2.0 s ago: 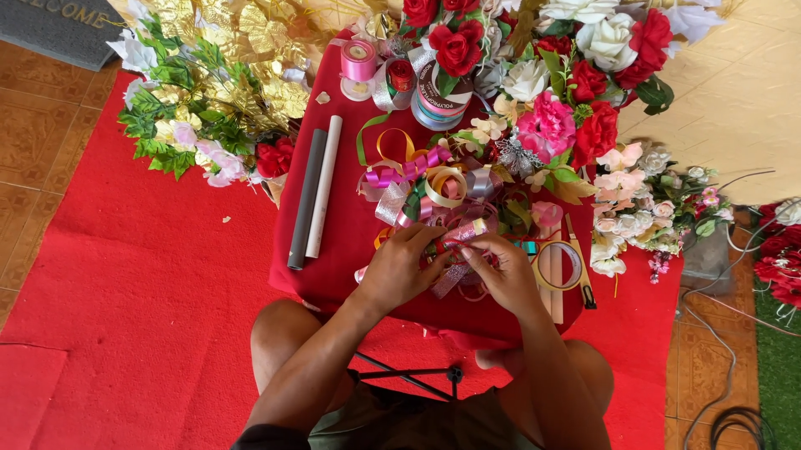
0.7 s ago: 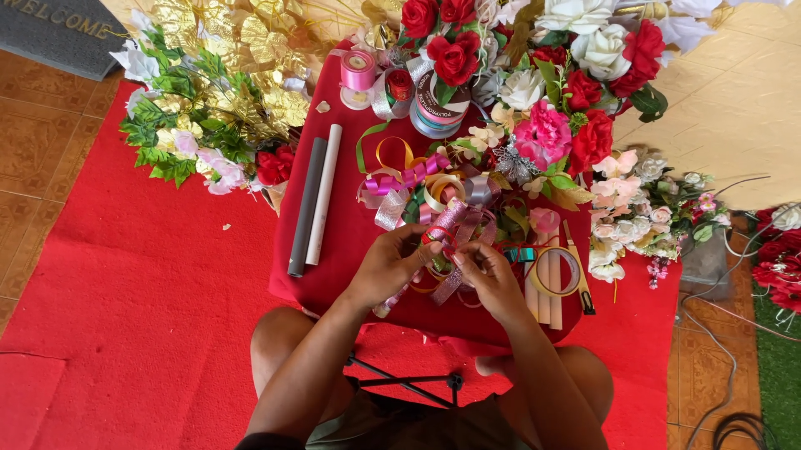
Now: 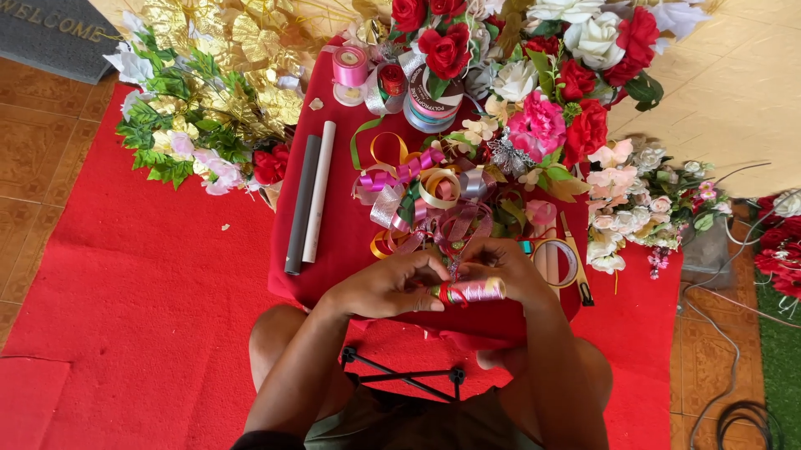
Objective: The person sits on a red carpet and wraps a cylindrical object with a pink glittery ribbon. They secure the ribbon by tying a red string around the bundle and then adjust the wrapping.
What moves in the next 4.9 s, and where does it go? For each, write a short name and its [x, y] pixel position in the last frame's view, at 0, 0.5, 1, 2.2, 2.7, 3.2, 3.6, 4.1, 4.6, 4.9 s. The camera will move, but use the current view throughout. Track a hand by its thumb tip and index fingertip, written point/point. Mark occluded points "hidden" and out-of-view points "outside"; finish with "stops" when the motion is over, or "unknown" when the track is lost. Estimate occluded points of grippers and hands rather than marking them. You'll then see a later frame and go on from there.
pink ribbon-wrapped tube: [444, 291] [427, 283] [423, 243] [435, 244] [433, 243] [435, 245] [438, 271] [429, 287] [413, 259] [416, 244]
thin red ribbon: [449, 292] [441, 281] [432, 244] [440, 240] [437, 239] [439, 242] [442, 270] [446, 285] [437, 255] [429, 240]
left hand: [441, 301]/[448, 278] [436, 296]/[438, 276] [427, 254]/[429, 229] [436, 253]/[436, 232] [440, 249]/[434, 233] [440, 250]/[436, 234] [443, 287]/[442, 265] [443, 298]/[448, 277] [432, 268]/[438, 242] [430, 248]/[431, 227]
right hand: [458, 267]/[458, 266] [445, 264]/[447, 261] [445, 257]/[444, 255] [454, 246]/[445, 245] [449, 251]/[440, 249] [450, 249]/[445, 252] [453, 254]/[452, 260] [448, 254]/[451, 255] [444, 256]/[443, 254] [442, 250]/[434, 244]

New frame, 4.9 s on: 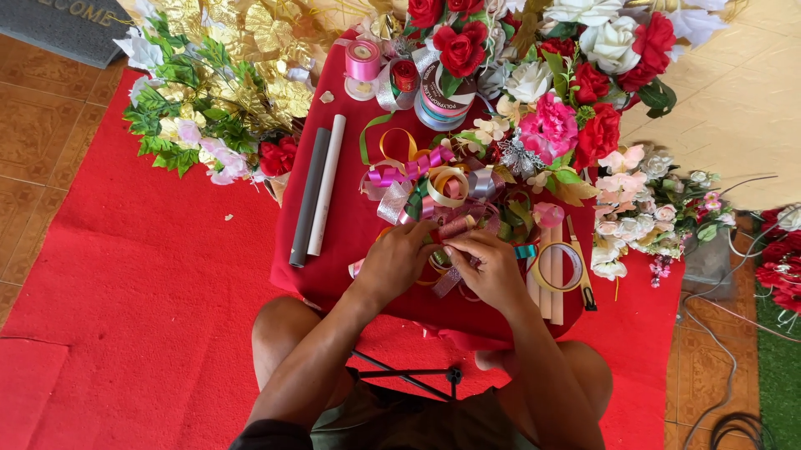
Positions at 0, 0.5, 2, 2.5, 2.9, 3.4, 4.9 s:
pink ribbon-wrapped tube: [423, 241] [430, 233] [441, 285] [422, 256] [432, 234] [434, 238] [441, 252]
thin red ribbon: [437, 238] [440, 224] [456, 284] [445, 250] [442, 230] [444, 229] [456, 235]
left hand: [437, 245]/[439, 224] [439, 234]/[436, 214] [450, 296]/[453, 274] [442, 261]/[450, 240] [441, 241]/[445, 218] [446, 238]/[444, 220] [448, 241]/[454, 225]
right hand: [449, 248]/[442, 241] [456, 237]/[447, 229] [460, 258]/[463, 260] [454, 254]/[455, 253] [457, 246]/[452, 237] [460, 239]/[458, 229] [467, 243]/[465, 239]

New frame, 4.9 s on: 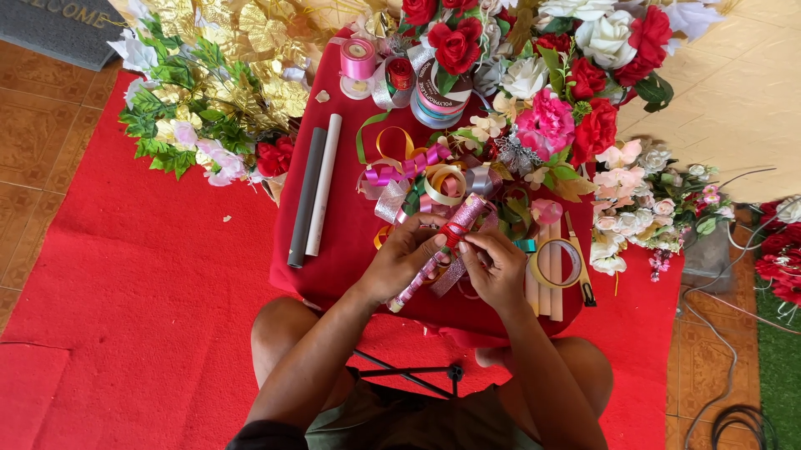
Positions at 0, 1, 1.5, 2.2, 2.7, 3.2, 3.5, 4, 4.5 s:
pink ribbon-wrapped tube: [437, 251] [437, 242] [423, 241] [413, 239] [417, 247] [415, 245] [416, 242] [422, 274] [422, 274]
thin red ribbon: [452, 234] [446, 236] [435, 236] [432, 233] [453, 237] [446, 235] [438, 235] [451, 277] [448, 276]
left hand: [444, 240]/[449, 223] [451, 241]/[449, 222] [444, 246]/[439, 222] [437, 242]/[432, 221] [442, 252]/[441, 230] [439, 251]/[437, 228] [437, 248]/[434, 226] [446, 288]/[456, 264] [440, 289]/[446, 264]
right hand: [463, 241]/[461, 237] [461, 240]/[453, 235] [452, 244]/[450, 234] [458, 242]/[455, 237] [484, 231]/[483, 224] [490, 229]/[484, 218] [439, 262]/[435, 249] [456, 255]/[451, 257] [452, 247]/[453, 246]

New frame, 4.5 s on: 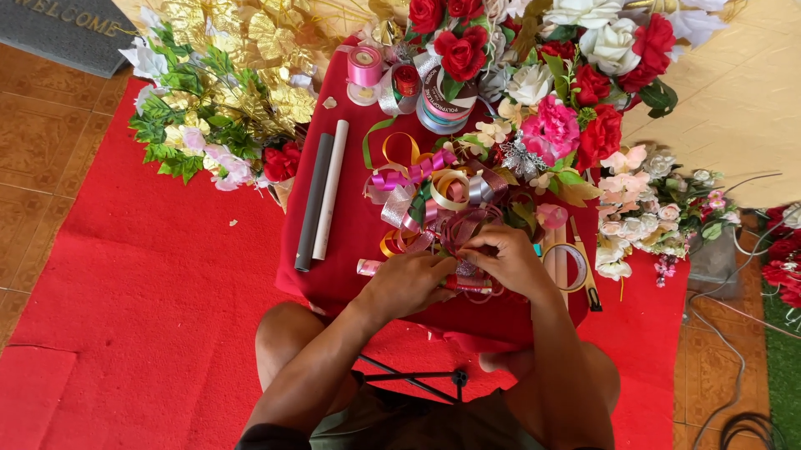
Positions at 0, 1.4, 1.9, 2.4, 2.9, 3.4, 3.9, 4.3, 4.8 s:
pink ribbon-wrapped tube: [429, 278] [433, 246] [434, 255] [437, 280] [434, 299] [422, 248] [422, 237] [422, 235] [427, 239]
thin red ribbon: [456, 280] [444, 240] [445, 242] [440, 278] [452, 298] [437, 244] [434, 230] [433, 227] [439, 231]
left hand: [448, 293]/[454, 268] [447, 260]/[434, 236] [440, 245]/[442, 235] [433, 289]/[442, 268] [447, 314]/[450, 291] [436, 258]/[430, 239] [436, 239]/[432, 208] [433, 239]/[431, 215] [441, 242]/[440, 216]
right hand: [460, 251]/[460, 250] [464, 259]/[453, 250] [474, 253]/[468, 245] [488, 245]/[480, 238] [469, 245]/[469, 242] [460, 266]/[457, 261] [464, 260]/[458, 254] [467, 255]/[460, 251] [472, 250]/[462, 251]

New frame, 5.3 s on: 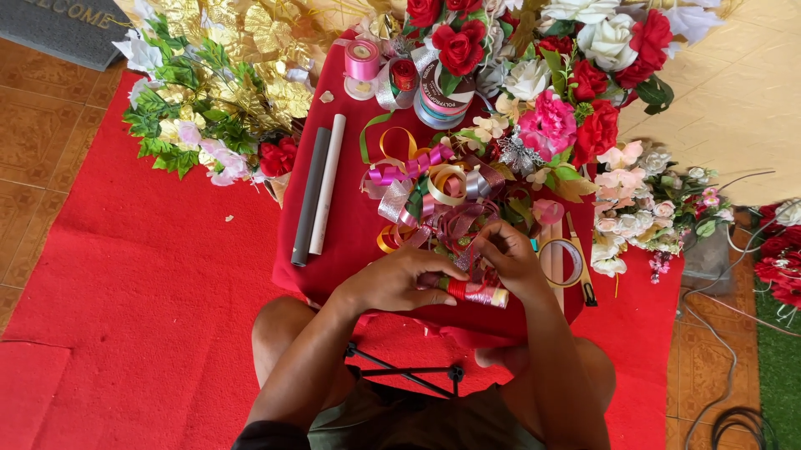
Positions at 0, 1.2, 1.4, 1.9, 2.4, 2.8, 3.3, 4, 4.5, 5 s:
pink ribbon-wrapped tube: [441, 285] [446, 284] [433, 283] [421, 237] [427, 304] [406, 347] [399, 305] [420, 318] stops
thin red ribbon: [458, 288] [457, 283] [449, 285] [436, 228] [438, 294] [433, 346] [436, 319] [450, 337] [451, 328] [453, 324]
left hand: [454, 299]/[469, 280] [452, 294]/[465, 272] [445, 294]/[453, 277] [438, 243]/[434, 219] [431, 309]/[440, 284] [431, 365]/[441, 339] [427, 314]/[431, 295] [434, 317]/[460, 307] [431, 312]/[446, 296] [438, 319]/[447, 291]
right hand: [478, 237]/[478, 243] [473, 254]/[471, 254] [462, 261]/[463, 261] [457, 246]/[453, 238] [467, 269]/[466, 271] [470, 310]/[472, 305] [444, 334]/[442, 330] [458, 361]/[452, 345] [457, 353]/[455, 340] [465, 349]/[458, 336]

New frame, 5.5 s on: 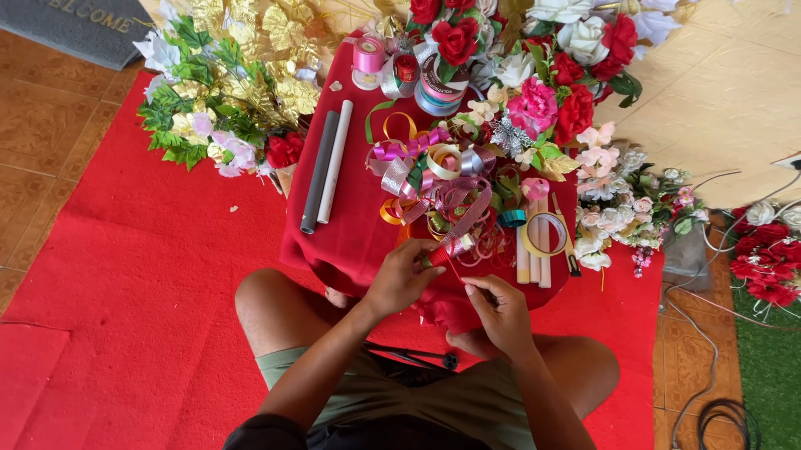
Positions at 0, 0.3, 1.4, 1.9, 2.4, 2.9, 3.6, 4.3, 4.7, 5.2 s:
pink ribbon-wrapped tube: [419, 264] [434, 278] [433, 239] [415, 203] [418, 188] [435, 209] [418, 200] [433, 198] [439, 204] [432, 225]
thin red ribbon: [452, 265] [451, 260] [447, 244] [437, 195] [432, 178] [447, 211] [437, 190] [448, 193] [450, 206] [451, 231]
left hand: [443, 271]/[440, 247] [449, 276]/[449, 259] [442, 246]/[452, 229] [434, 212]/[437, 196] [433, 191]/[427, 173] [441, 220]/[448, 202] [433, 207]/[435, 187] [445, 204]/[447, 184] [444, 213]/[453, 196] [446, 235]/[455, 222]
right hand: [468, 286]/[460, 279] [478, 276]/[471, 275] [460, 210]/[462, 216] [455, 190]/[456, 194] [460, 198]/[455, 193] [472, 195]/[466, 199] [455, 196]/[452, 197] [478, 191]/[472, 191] [479, 195]/[472, 199] [464, 203]/[463, 207]

